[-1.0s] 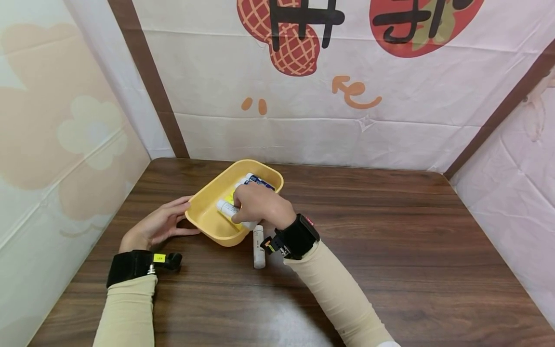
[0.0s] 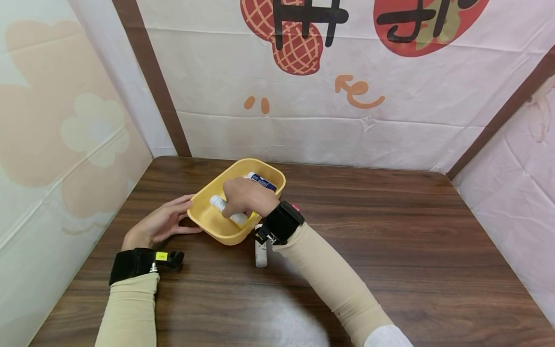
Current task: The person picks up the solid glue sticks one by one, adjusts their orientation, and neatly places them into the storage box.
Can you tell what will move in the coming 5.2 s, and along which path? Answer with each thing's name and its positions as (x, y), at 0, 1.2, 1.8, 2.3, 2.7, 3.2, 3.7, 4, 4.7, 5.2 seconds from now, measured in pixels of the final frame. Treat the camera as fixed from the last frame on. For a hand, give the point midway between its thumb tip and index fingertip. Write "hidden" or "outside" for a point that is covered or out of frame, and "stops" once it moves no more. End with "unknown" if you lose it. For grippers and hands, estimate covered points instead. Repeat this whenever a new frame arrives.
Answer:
white glue stick: (228, 210) (223, 210) (223, 211) (223, 214) (224, 215) (225, 216) (225, 217) (221, 222) (214, 227) (214, 227)

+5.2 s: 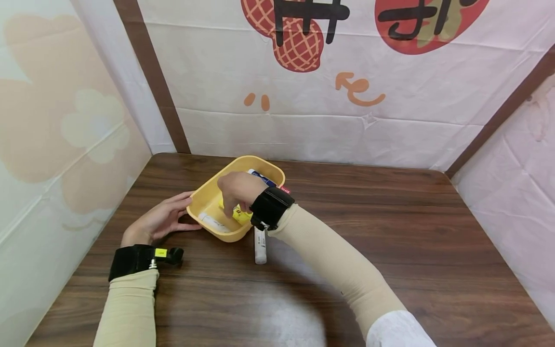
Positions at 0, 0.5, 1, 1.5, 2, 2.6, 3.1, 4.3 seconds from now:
white glue stick: (260, 243) (260, 243) (260, 243) (260, 243) (264, 244) (275, 238) (274, 239) (277, 224)
right hand: (219, 208) (234, 217) (251, 226) (250, 236) (254, 236) (262, 233) (261, 238) (262, 225)

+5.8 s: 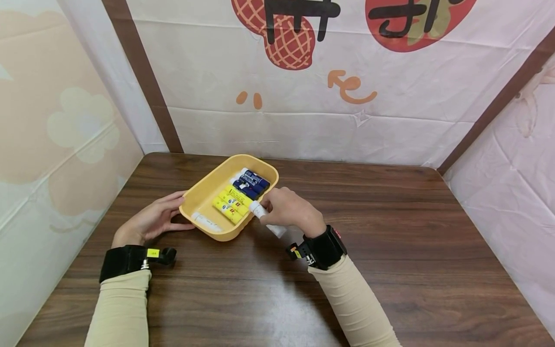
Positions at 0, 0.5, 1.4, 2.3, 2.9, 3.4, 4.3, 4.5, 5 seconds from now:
white glue stick: (268, 219) (267, 219) (261, 223) (248, 219) (236, 216) (230, 213) (222, 209) stops
right hand: (251, 220) (251, 220) (245, 222) (232, 220) (224, 214) (220, 209) (209, 207) (208, 207) (203, 207)

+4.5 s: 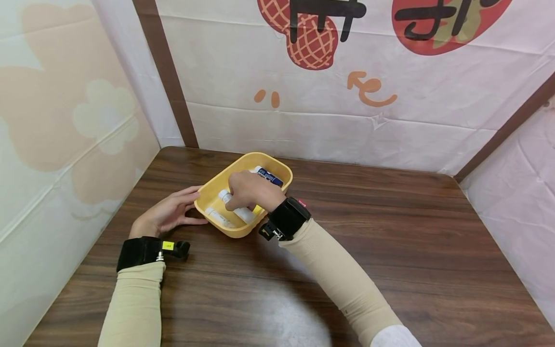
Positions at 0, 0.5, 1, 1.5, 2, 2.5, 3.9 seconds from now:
right hand: (224, 203) (220, 203) (218, 201) (215, 199) (212, 198) (214, 199) (215, 204)

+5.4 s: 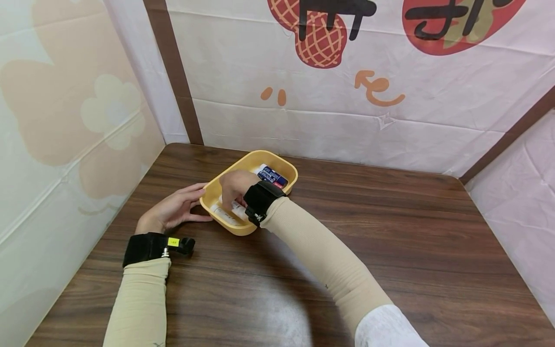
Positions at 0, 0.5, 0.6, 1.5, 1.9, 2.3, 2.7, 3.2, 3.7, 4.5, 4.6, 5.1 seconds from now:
right hand: (220, 202) (220, 203) (219, 203) (217, 199) (220, 200) (222, 198) (227, 200) (249, 201) (267, 206) (312, 214) (315, 214) (333, 215)

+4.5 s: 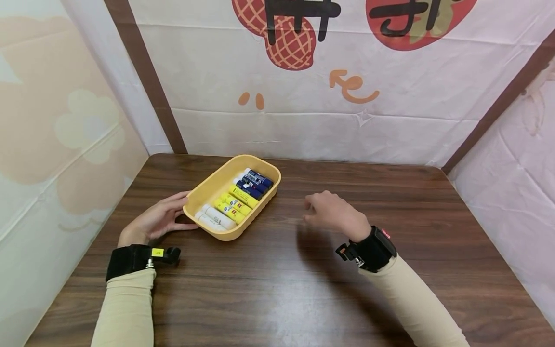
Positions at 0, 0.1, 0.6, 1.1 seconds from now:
right hand: (293, 214) (297, 214) (315, 213) (328, 210)

